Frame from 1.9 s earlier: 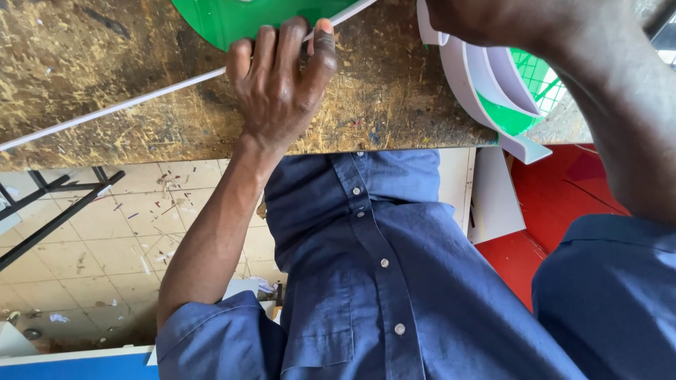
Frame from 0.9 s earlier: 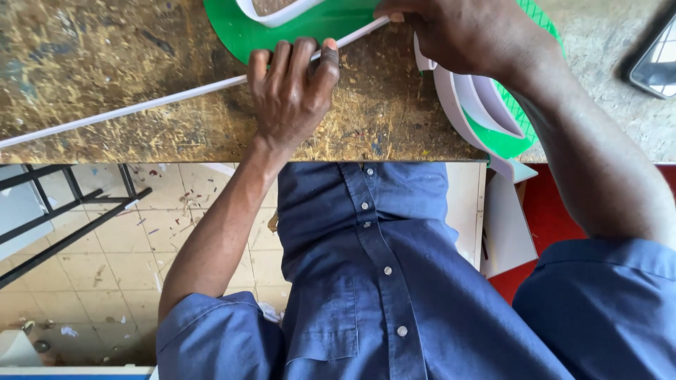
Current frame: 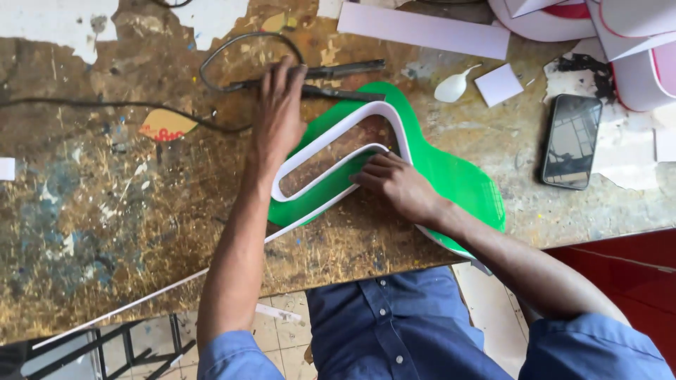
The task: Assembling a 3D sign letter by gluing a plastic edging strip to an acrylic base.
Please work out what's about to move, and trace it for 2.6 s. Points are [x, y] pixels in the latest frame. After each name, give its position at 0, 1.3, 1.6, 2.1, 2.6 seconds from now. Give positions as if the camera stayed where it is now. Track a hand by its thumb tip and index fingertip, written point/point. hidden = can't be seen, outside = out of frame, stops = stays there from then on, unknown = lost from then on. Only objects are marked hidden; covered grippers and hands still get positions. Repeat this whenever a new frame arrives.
long white plastic edging strip: [277, 234] [274, 229] [260, 241] [264, 241] [267, 236]
black flat iron with cord: [312, 82] [321, 113] [294, 126] [245, 135] outside
left hand: [294, 115]/[302, 69] [309, 153]/[271, 126] [283, 155]/[264, 121] [243, 170]/[234, 157] [28, 193]/outside
right hand: [366, 190]/[353, 177] [345, 190]/[341, 169] [350, 195]/[340, 168] stops

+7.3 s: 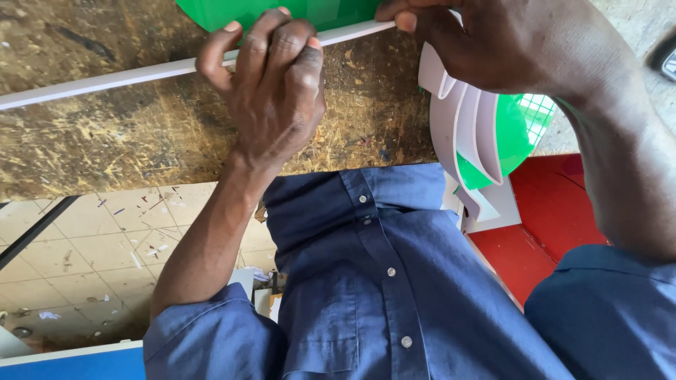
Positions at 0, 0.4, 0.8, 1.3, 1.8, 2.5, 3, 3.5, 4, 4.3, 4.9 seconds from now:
long white plastic edging strip: [195, 66] [198, 59] [197, 70] [186, 98] [176, 88] [192, 78] [207, 52] [218, 44] [219, 46] [221, 50] [236, 78]
small white plastic square: hidden hidden hidden outside outside [374, 62] [378, 41] stops
left hand: [301, 38]/[314, 66] [316, 33]/[314, 72] [320, 33]/[323, 53] [331, 50]/[323, 59] [319, 45]/[321, 43] [355, 37]/[366, 25] [362, 27]/[368, 19] [360, 19]/[361, 29] [357, 16]/[363, 22] [358, 21]/[357, 30] [379, 43]/[363, 33]

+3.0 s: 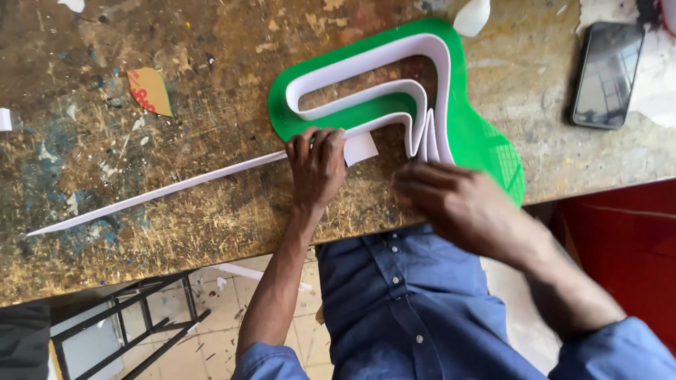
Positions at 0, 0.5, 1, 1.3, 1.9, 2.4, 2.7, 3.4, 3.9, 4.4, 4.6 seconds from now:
long white plastic edging strip: [272, 157] [276, 151] [277, 153] [278, 155] [283, 163] [274, 154] [275, 156] [339, 130] [268, 148] stops
small white glue bottle: [472, 16] [472, 16] [472, 16] [475, 18] [420, 61] [413, 49] [397, 35] [389, 51] [383, 54] [383, 67] [370, 77]
left hand: [344, 137]/[343, 131] [342, 133]/[341, 136] [342, 134]/[341, 132] [343, 136]/[340, 137] [356, 142]/[343, 138] [333, 138]/[331, 124] [336, 136]/[329, 127] [327, 145]/[313, 136] [332, 136]/[328, 129] [327, 142]/[331, 134] [333, 143]/[333, 136]
right hand: [405, 194]/[393, 189] [375, 114]/[368, 112] [465, 38]/[495, 7] [461, 19]/[474, 7] [416, 74]/[425, 43] [399, 66]/[415, 38] [390, 40]/[388, 36] [390, 54]/[373, 18] [383, 59]/[380, 29] [379, 91]/[382, 58] [370, 100]/[371, 77]

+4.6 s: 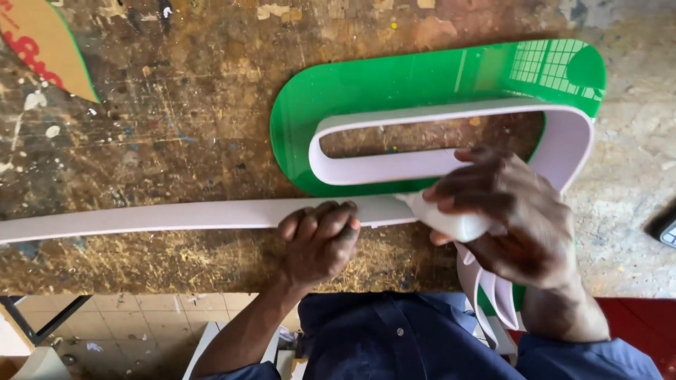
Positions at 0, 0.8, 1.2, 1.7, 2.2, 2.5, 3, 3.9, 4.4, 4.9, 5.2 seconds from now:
green acrylic letter base: [475, 100] [475, 100] [475, 100] [475, 100] [475, 100] [475, 100] [475, 100] [475, 100] [537, 128] [569, 126] [565, 119]
long white plastic edging strip: [264, 213] [272, 211] [273, 210] [270, 209] [272, 209] [274, 210] [269, 212] [254, 213] [280, 238] [313, 235] [316, 239]
small white plastic square: [391, 218] [391, 218] [391, 218] [391, 218] [391, 218] [391, 218] [391, 218] [391, 218] [391, 218] [391, 218] [435, 211]
small white glue bottle: [449, 216] [398, 211] [431, 198] [426, 191] [484, 183] [465, 190] [600, 158] outside stops
left hand: [351, 211]/[355, 219] [356, 225]/[355, 225] [353, 221]/[356, 225] [354, 222]/[357, 224] [352, 220]/[356, 225] [349, 218]/[355, 225] [347, 218]/[354, 221] [347, 193]/[344, 207] [372, 208]/[372, 217] [405, 212]/[416, 217] [401, 210]/[432, 220]
right hand: [433, 236]/[448, 209] [431, 232]/[396, 223] [458, 199]/[433, 204] [445, 196]/[425, 194] [475, 202]/[477, 178] [478, 184]/[459, 185] [592, 183]/[642, 134] outside [493, 285]/[536, 245] [534, 280]/[569, 257] [429, 265]/[440, 242]

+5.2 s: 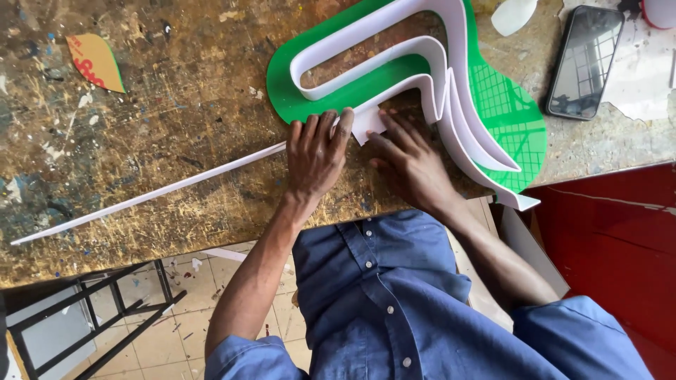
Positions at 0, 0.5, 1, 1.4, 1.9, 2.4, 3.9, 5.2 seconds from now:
long white plastic edging strip: [275, 149] [275, 148] [263, 155] [256, 157] [256, 153] [259, 156] [240, 162] [238, 164]
small white plastic square: [367, 125] [353, 141] [346, 142] stops
small white glue bottle: [513, 15] [513, 15] [513, 15] [513, 15] [513, 15] [513, 15] [345, 87] [473, 9]
left hand: [337, 123]/[353, 111] [338, 121]/[348, 110] [318, 131]/[327, 114] [324, 129]/[324, 128] [323, 126]/[322, 139] [319, 131]/[323, 129] [302, 148]/[304, 146] [298, 144]/[302, 142]
right hand: [370, 162]/[370, 137] [370, 164]/[356, 140] [362, 106]/[347, 101] [366, 108]/[345, 102] [379, 116]/[359, 101] [521, 35]/outside [340, 96]/[332, 82] [454, 37]/outside

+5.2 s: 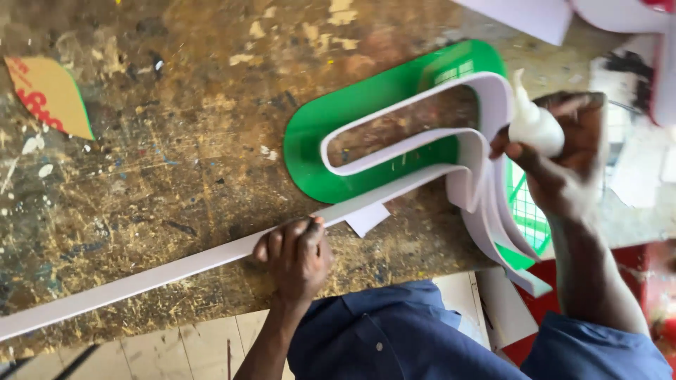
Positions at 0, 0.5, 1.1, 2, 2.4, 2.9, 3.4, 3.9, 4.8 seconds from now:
long white plastic edging strip: [245, 247] [244, 267] [244, 259] [218, 258] [234, 258] [231, 274] [232, 277] [233, 277] [261, 269]
small white glue bottle: [534, 127] [528, 55] [548, 88] [548, 88] [548, 88] hidden hidden hidden hidden
left hand: [314, 221]/[321, 223] [318, 224]/[319, 225] [320, 222]/[318, 221] [275, 231]/[287, 223] [281, 230]/[297, 221] [278, 245]/[294, 235] [280, 253]/[299, 244] [283, 254]/[303, 248] [328, 237]/[331, 234]
right hand: [511, 152]/[548, 115] [512, 66]/[546, 57] [431, 232]/[426, 238] [368, 215]/[379, 221] [384, 220]/[390, 224] [405, 216]/[404, 221] [394, 220]/[385, 214] [385, 215]/[380, 208] [384, 218]/[378, 207]

